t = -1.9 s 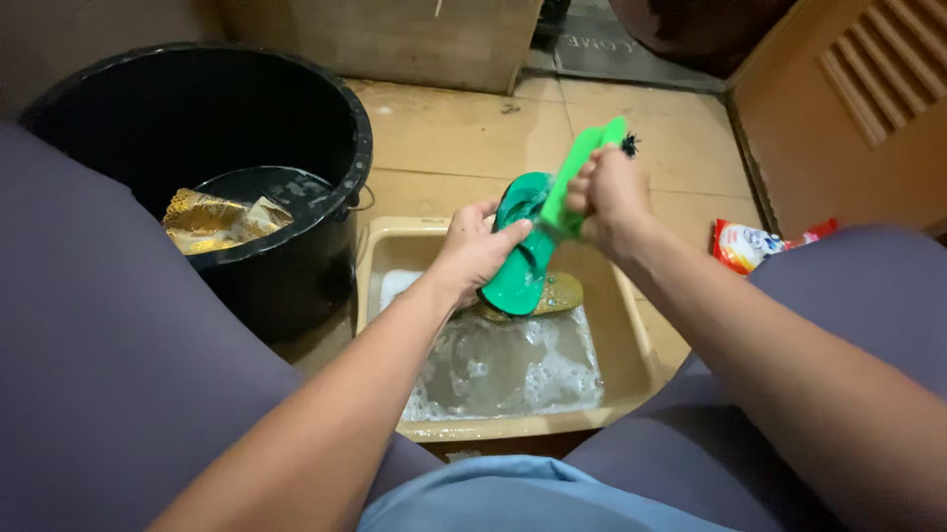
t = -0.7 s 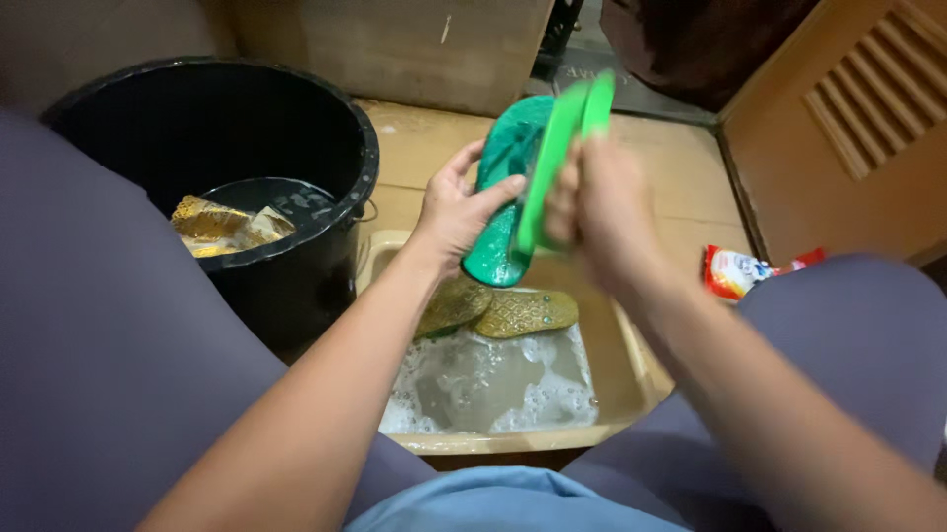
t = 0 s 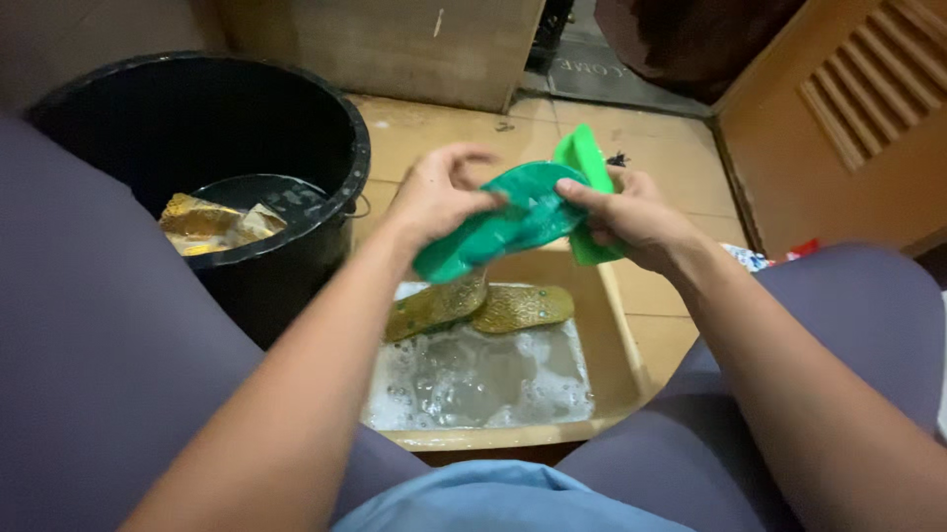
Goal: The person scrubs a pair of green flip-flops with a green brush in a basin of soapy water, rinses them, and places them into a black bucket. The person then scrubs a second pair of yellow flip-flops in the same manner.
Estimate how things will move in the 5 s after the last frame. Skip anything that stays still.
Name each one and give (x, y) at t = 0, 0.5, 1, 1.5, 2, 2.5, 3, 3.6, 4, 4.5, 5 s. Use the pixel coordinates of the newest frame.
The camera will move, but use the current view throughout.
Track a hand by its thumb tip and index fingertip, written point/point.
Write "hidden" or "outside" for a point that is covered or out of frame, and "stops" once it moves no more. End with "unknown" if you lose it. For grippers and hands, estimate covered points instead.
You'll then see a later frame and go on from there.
green flip-flop with black sole: (500, 222) (461, 174) (520, 209) (521, 213) (524, 199) (530, 168) (524, 165) (516, 157) (536, 172) (441, 159) (480, 155)
green scrub brush: (589, 192) (514, 265) (566, 179) (575, 175) (583, 156) (590, 129) (585, 125) (608, 103) (602, 159) (535, 266) (512, 228)
left hand: (507, 202)/(496, 156) (488, 164)/(459, 168) (521, 207)/(506, 186) (522, 206)/(506, 173) (523, 199)/(503, 165) (526, 174)/(509, 134) (527, 175)/(510, 133) (523, 166)/(523, 141) (528, 172)/(519, 129) (341, 106)/(430, 110) (419, 119)/(510, 151)
right hand: (563, 185)/(568, 192) (511, 224)/(507, 241) (577, 133)/(569, 143) (590, 129)/(589, 136) (594, 118)/(594, 120) (621, 76)/(599, 97) (620, 72)/(602, 99) (648, 45)/(629, 73) (593, 118)/(607, 143) (542, 203)/(525, 234) (539, 181)/(530, 231)

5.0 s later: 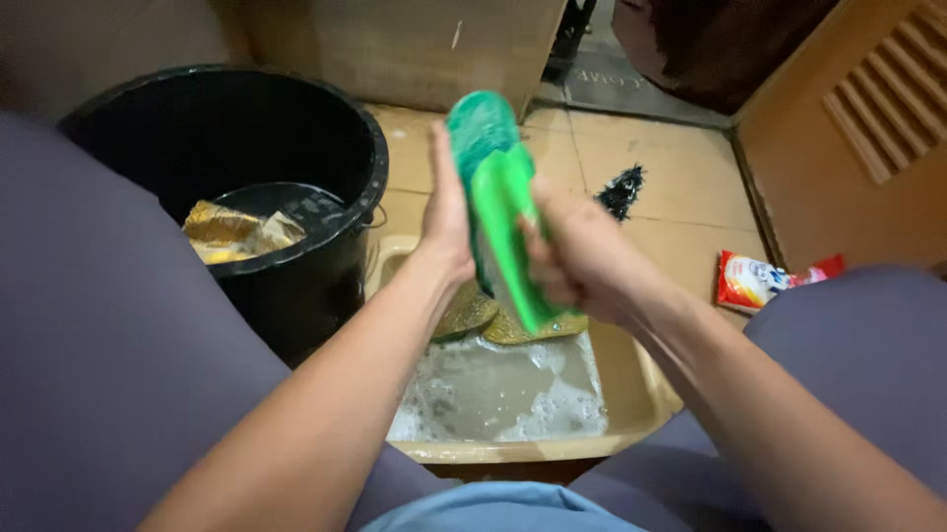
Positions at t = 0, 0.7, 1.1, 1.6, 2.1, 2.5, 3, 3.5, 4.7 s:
green flip-flop with black sole: (482, 163) (472, 168) (499, 206) (500, 251) (518, 246) (535, 260) (528, 231) (518, 191) (433, 187)
green scrub brush: (515, 236) (593, 251) (551, 253) (539, 156) (572, 146) (604, 155) (661, 120) (604, 118) (487, 226)
left hand: (421, 126)/(513, 159) (422, 121)/(454, 152) (487, 163)/(457, 185) (518, 209)/(532, 226) (529, 206)/(546, 217) (567, 239)/(562, 214) (532, 249)/(541, 181) (516, 203)/(539, 187) (427, 170)/(486, 189)
right hand: (543, 190)/(533, 240) (582, 216)/(581, 256) (515, 228)/(523, 249) (515, 183)/(543, 131) (521, 157)/(555, 108) (571, 139)/(588, 115) (637, 101)/(633, 88) (639, 64)/(584, 98) (487, 274)/(505, 181)

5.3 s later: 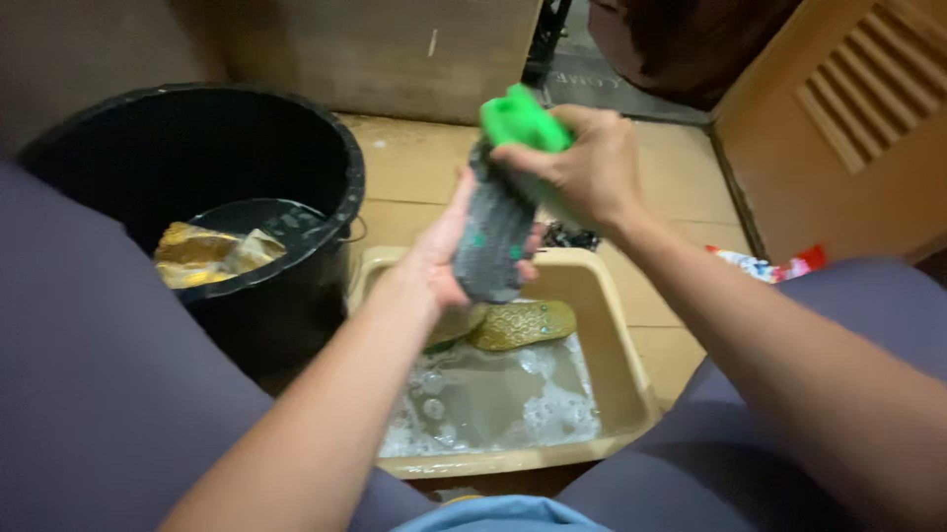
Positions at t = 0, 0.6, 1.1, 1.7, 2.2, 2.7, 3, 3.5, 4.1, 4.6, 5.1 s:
green flip-flop with black sole: (496, 222) (477, 261) (352, 88) (283, 217) stops
green flip-flop with yellow sole: (453, 327) (453, 327) (453, 327) (453, 327) (444, 279) (416, 329) (406, 343) (458, 249) (521, 118) (520, 105) (501, 115)
green scrub brush: (527, 136) (520, 198) (530, 280) (522, 374) (486, 374) (478, 379) (505, 385) (511, 283) (478, 253) (505, 236) (516, 199)
left hand: (459, 167)/(524, 201) (475, 183)/(522, 235) (387, 94)/(367, 125) (413, 252)/(417, 246) (426, 371)/(403, 307) (421, 405)/(395, 407) (419, 407)/(410, 400) (448, 305)/(466, 301) (442, 185)/(494, 205) (427, 168)/(483, 175) (431, 164)/(489, 169)
right hand: (488, 156)/(511, 123) (505, 186)/(523, 174) (512, 251)/(533, 243) (516, 380)/(518, 384) (507, 389)/(497, 372) (501, 379)/(490, 367) (500, 402)/(495, 402) (493, 292)/(508, 269) (471, 271)/(492, 240) (481, 258)/(495, 217) (497, 228)/(520, 210)

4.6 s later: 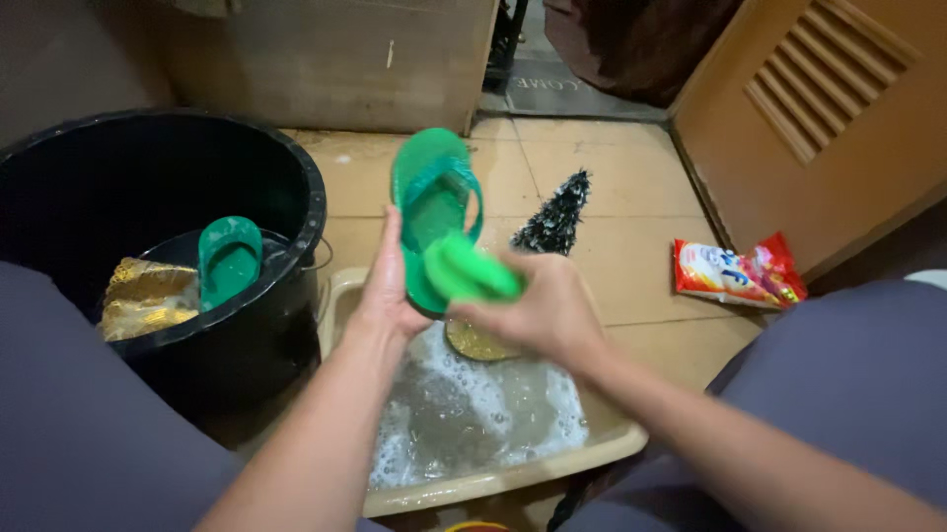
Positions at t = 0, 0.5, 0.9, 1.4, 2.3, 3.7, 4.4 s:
green flip-flop with yellow sole: (435, 219) (437, 210) (440, 215) (441, 181) (485, 280) (479, 293) (479, 289)
green scrub brush: (473, 275) (484, 231) (478, 250) (579, 241) (536, 272) (523, 245) (536, 213)
left hand: (385, 199)/(448, 202) (389, 194)/(453, 195) (388, 193)/(450, 188) (396, 168)/(465, 177) (502, 259)/(462, 246) (498, 251)/(491, 232) (491, 255)/(484, 232)
right hand: (448, 304)/(462, 253) (465, 266)/(489, 241) (449, 278)/(476, 239) (577, 212)/(595, 204) (531, 225)/(525, 235) (547, 214)/(538, 228) (552, 182)/(544, 206)

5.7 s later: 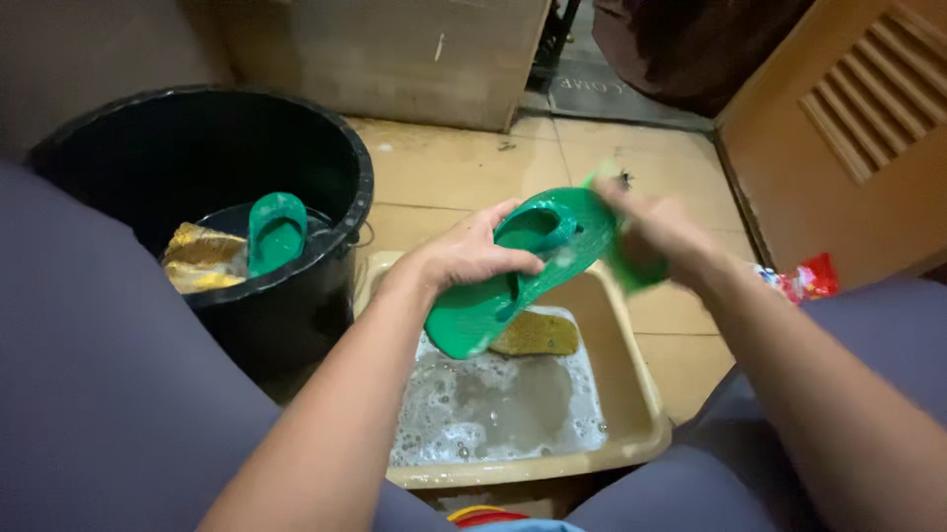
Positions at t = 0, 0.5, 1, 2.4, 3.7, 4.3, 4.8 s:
green flip-flop with yellow sole: (521, 270) (466, 212) (451, 195) (509, 217) (516, 199) (527, 239) (443, 194)
green scrub brush: (629, 236) (542, 274) (541, 252) (581, 200) (526, 283) (613, 233) (514, 319)
left hand: (533, 268)/(541, 217) (523, 207)/(416, 235) (461, 208)/(445, 209) (521, 245)/(508, 223) (524, 222)/(535, 221) (511, 253)/(513, 220) (366, 160)/(436, 151)
right hand: (602, 193)/(624, 240) (521, 245)/(528, 264) (560, 222)/(543, 235) (598, 161)/(584, 170) (557, 230)/(539, 253) (580, 196)/(612, 236) (500, 258)/(492, 295)

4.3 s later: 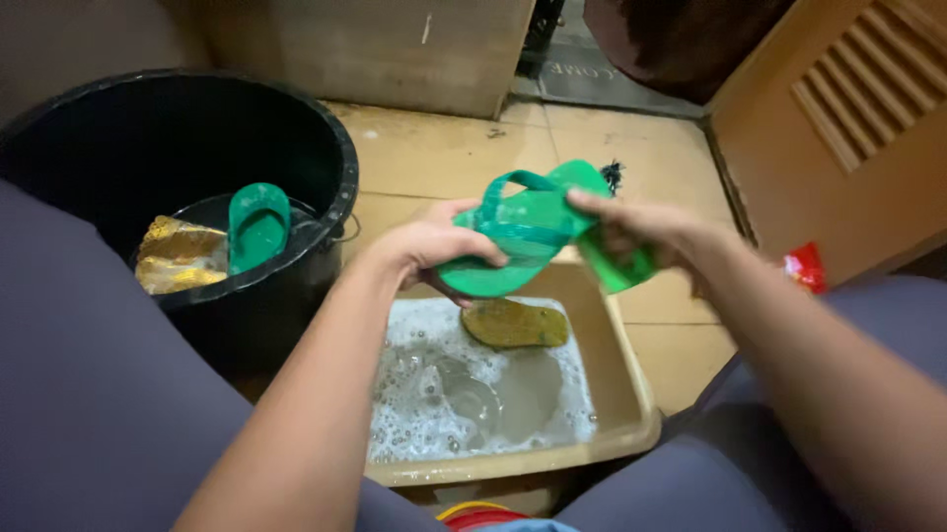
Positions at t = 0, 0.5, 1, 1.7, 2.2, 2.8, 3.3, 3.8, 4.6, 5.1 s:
green flip-flop with yellow sole: (518, 236) (430, 192) (466, 214) (439, 186) (445, 192) (408, 162) (416, 173) (426, 175) (500, 201) (480, 215)
green scrub brush: (607, 229) (507, 320) (512, 215) (467, 219) (476, 229) (489, 266) (481, 269) (525, 281) (525, 322) (590, 216)
left hand: (502, 253)/(504, 217) (346, 159)/(422, 148) (400, 152)/(487, 172) (374, 135)/(470, 150) (378, 143)/(467, 151) (337, 116)/(435, 129) (351, 128)/(438, 136) (352, 118)/(439, 131) (506, 192)/(454, 178) (486, 198)/(472, 191)
right hand: (572, 191)/(606, 231) (490, 258)/(483, 296) (474, 240)/(501, 206) (459, 255)/(471, 214) (467, 265)/(478, 226) (477, 293)/(486, 239) (450, 289)/(463, 223) (505, 300)/(510, 252) (496, 282)/(498, 304) (598, 179)/(577, 193)

